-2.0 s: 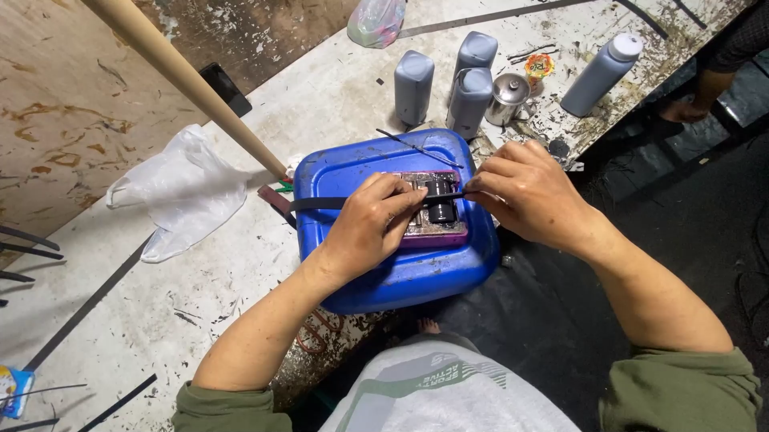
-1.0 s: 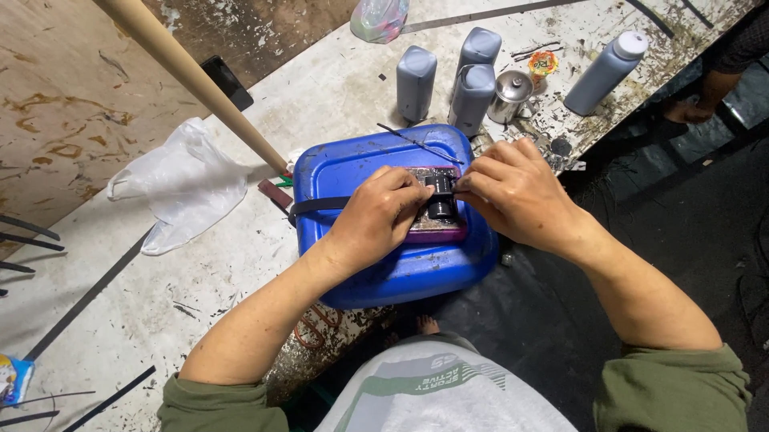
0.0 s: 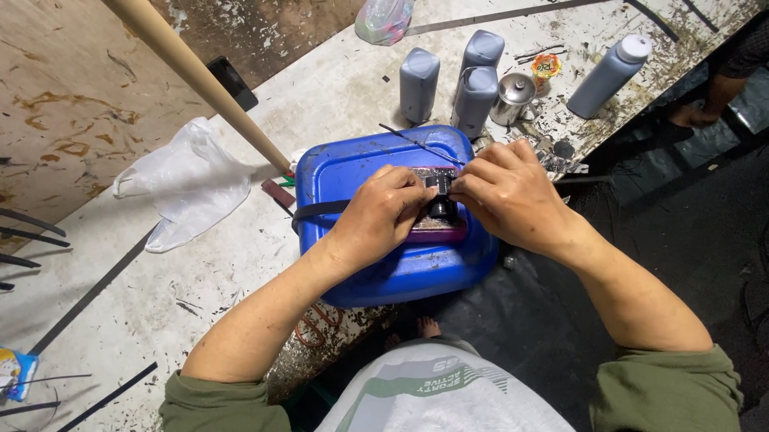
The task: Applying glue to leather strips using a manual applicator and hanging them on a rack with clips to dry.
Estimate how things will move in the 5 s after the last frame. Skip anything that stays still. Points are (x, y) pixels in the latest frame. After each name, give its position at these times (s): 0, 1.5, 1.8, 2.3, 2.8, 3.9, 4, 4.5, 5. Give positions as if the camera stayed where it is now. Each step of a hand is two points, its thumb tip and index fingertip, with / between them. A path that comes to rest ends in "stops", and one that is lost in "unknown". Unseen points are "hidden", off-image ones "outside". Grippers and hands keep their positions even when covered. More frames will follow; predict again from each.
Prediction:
long black leather strip: (322, 208) (443, 194) stops
left hand: (425, 199)/(430, 206) (418, 196)/(429, 197) (419, 194)/(429, 193) (421, 195)/(432, 195) (421, 195)/(432, 193) stops
right hand: (454, 191)/(458, 189) (489, 193)/(492, 192) (502, 197)/(507, 196) (506, 204)/(512, 194) (470, 187)/(473, 188) (523, 200)/(534, 201) (529, 202)/(540, 201) (499, 202)/(506, 190) (457, 184)/(464, 184)

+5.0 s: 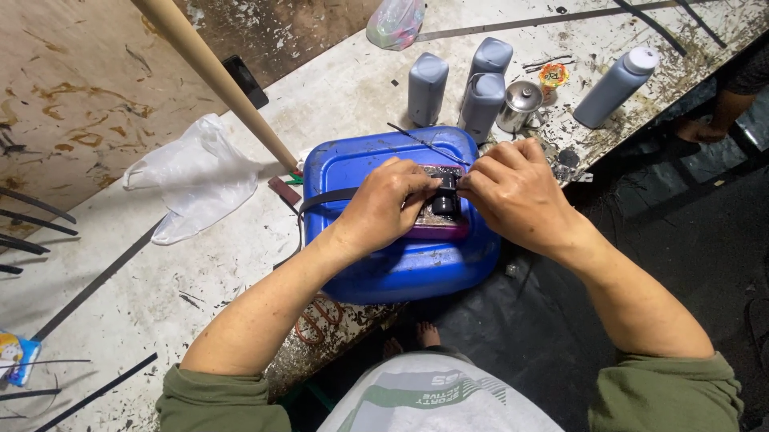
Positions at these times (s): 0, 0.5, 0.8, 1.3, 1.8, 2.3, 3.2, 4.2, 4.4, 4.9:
long black leather strip: (446, 191) (448, 189) (446, 189) (445, 189) (449, 190) (451, 190) (453, 187) (455, 189) (459, 189) (470, 190)
right hand: (463, 185)/(469, 185) (498, 186)/(503, 188) (504, 188)/(509, 188) (503, 189)/(508, 189) (511, 192)/(516, 193) (522, 198)/(531, 197) (493, 201)/(501, 187) (515, 194)/(517, 194) (521, 197)/(536, 198) (558, 211)/(568, 213)

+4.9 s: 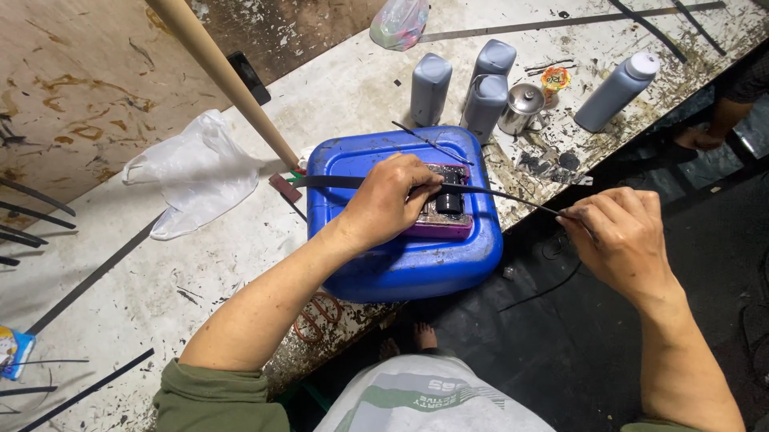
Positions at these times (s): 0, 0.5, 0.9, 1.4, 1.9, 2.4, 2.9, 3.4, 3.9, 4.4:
long black leather strip: (473, 190) (473, 186) (451, 189) (471, 189) (479, 190) (509, 194) (533, 204) (492, 185) (450, 190) (483, 192)
right hand: (561, 213)/(570, 215) (506, 205)/(523, 189) (462, 185)/(467, 182) (492, 187)/(497, 189) (516, 193)/(517, 193) (550, 205)/(562, 203) (568, 215)/(577, 215) (524, 211)/(538, 197) (457, 184)/(468, 187) (509, 194)/(513, 193)

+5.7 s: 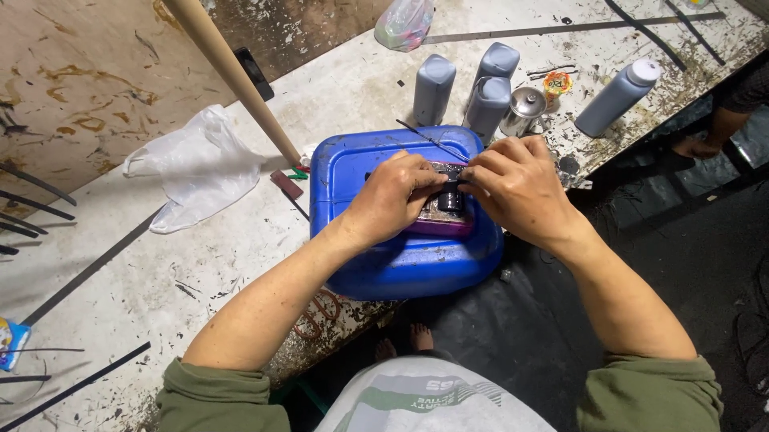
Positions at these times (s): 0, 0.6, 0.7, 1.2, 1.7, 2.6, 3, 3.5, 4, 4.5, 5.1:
long black leather strip: (455, 182) (457, 188) (461, 189) (484, 191) (501, 195) (562, 261) (520, 170) (507, 166) (579, 202) (473, 278) outside
left hand: (438, 187)/(446, 185) (436, 189)/(447, 186) (439, 190)/(450, 188) (446, 189)/(454, 188) (446, 187)/(458, 190) (452, 177)/(466, 185) (462, 181)/(484, 182) (473, 179)/(484, 177) (506, 147)/(510, 175) (420, 392)/(417, 396) outside/(430, 408)
right hand: (465, 183)/(467, 177) (470, 183)/(475, 183) (474, 184)/(479, 184) (502, 187)/(505, 188) (519, 194)/(521, 193) (568, 167)/(573, 174) (585, 143)/(583, 172) (557, 135)/(569, 169) (596, 206)/(612, 196) (481, 258)/(486, 254) (420, 411)/(417, 407)

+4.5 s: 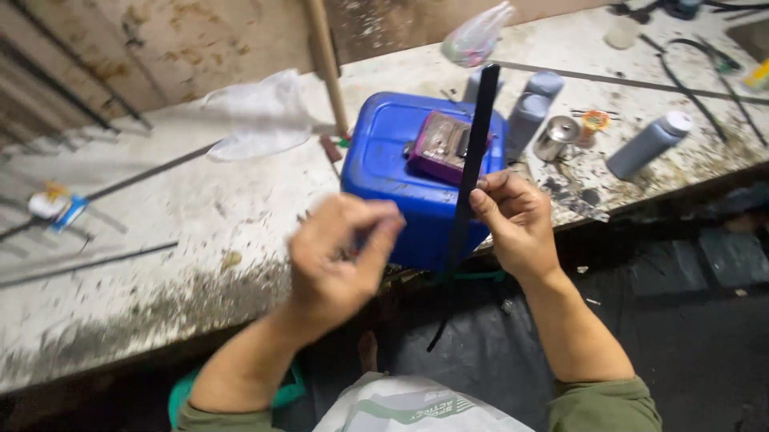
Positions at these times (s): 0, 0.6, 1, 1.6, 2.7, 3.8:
long black leather strip: (464, 210) (372, 325) (350, 341) (335, 367) (347, 370) (352, 379)
left hand: (397, 220)/(395, 217) (408, 367)/(399, 325) (341, 365)/(339, 358) (303, 391)/(307, 393) (301, 400)/(306, 381) (295, 411)/(296, 407)
right hand: (475, 192)/(479, 193) (392, 273)/(390, 276) (407, 278)/(410, 275) (413, 301)/(417, 293) (411, 341)/(426, 332) (444, 326)/(449, 317)

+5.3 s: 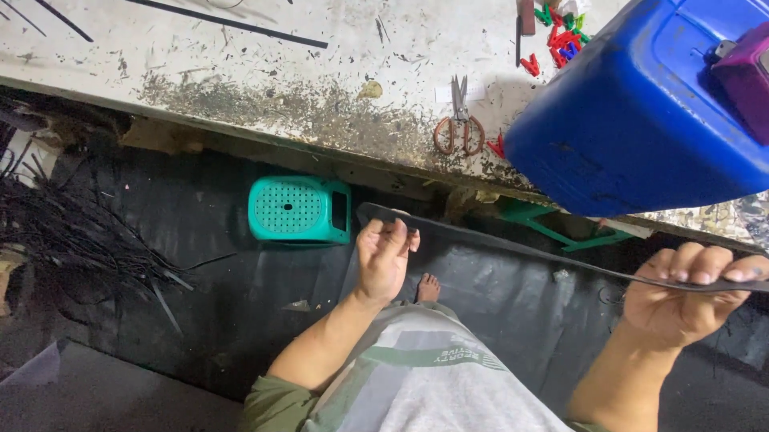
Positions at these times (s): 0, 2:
left hand: (403, 227)/(397, 240) (335, 226)/(357, 213)

